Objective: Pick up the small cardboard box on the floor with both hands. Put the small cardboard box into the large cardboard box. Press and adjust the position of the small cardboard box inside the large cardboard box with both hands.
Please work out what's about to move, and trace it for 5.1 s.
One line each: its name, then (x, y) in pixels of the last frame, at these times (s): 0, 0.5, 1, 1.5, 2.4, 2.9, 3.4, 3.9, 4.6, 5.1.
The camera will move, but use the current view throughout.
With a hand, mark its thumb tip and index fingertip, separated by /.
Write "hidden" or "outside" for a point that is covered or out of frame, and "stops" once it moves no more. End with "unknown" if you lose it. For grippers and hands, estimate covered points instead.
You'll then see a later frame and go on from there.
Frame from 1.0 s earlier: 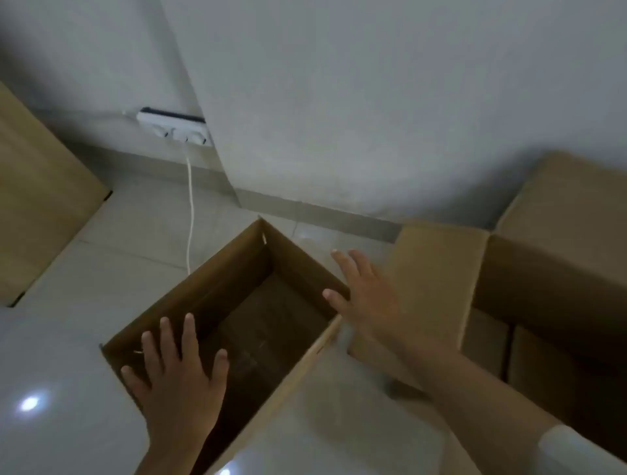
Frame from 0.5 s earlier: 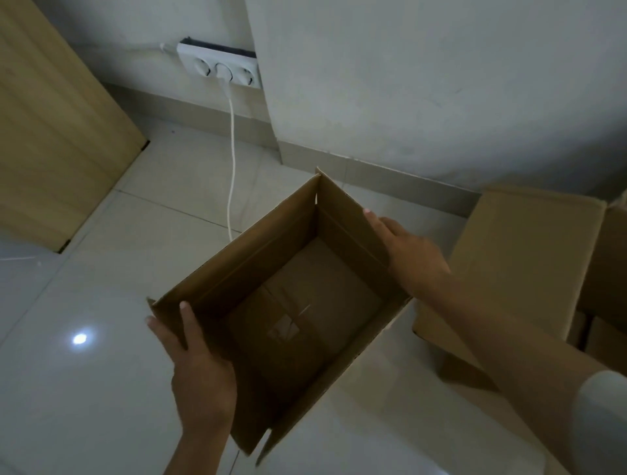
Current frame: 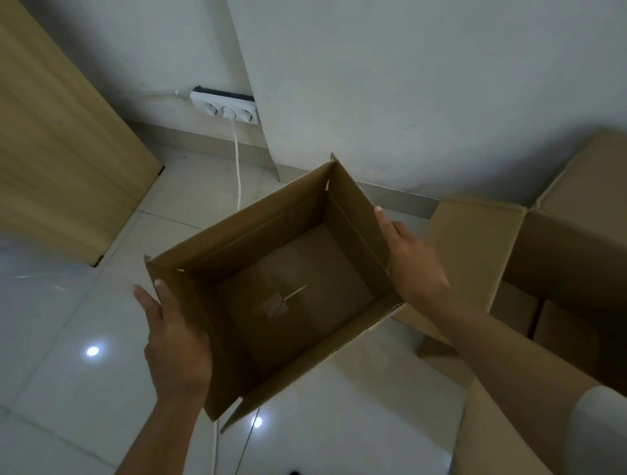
small cardboard box: (274, 289) (285, 155) hidden outside outside outside outside outside outside outside
large cardboard box: (549, 313) (549, 313) (549, 313) (549, 313) (549, 313) (549, 313) (549, 313) (549, 313) (528, 311) (528, 311)
left hand: (189, 324)/(160, 280) outside unknown
right hand: (399, 256)/(381, 202) outside unknown

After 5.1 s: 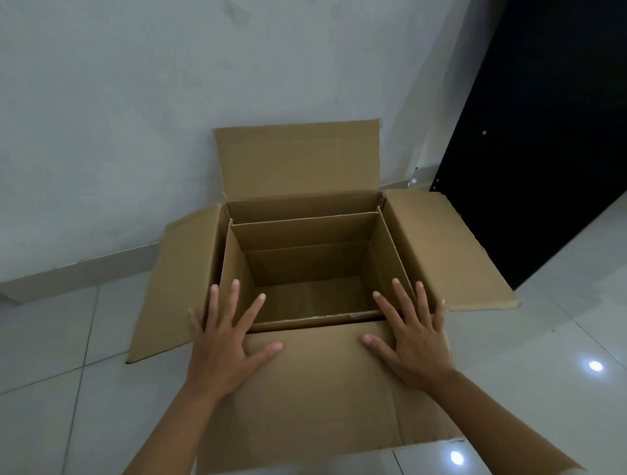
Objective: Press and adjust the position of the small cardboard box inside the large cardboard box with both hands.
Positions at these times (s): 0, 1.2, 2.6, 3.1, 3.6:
small cardboard box: (312, 272) (361, 230) (443, 188) (445, 182) (442, 178)
large cardboard box: (313, 279) (352, 241) (420, 205) (426, 199) (425, 195)
left hand: (280, 342)/(259, 291) (343, 271)/(318, 261) (437, 218)/(402, 204) (438, 207)/(409, 198) (436, 209)/(404, 197)
right hand: (363, 330)/(374, 295) (422, 249)/(433, 224) (495, 204)/(490, 186) (493, 196)/(487, 179) (483, 203)/(477, 180)

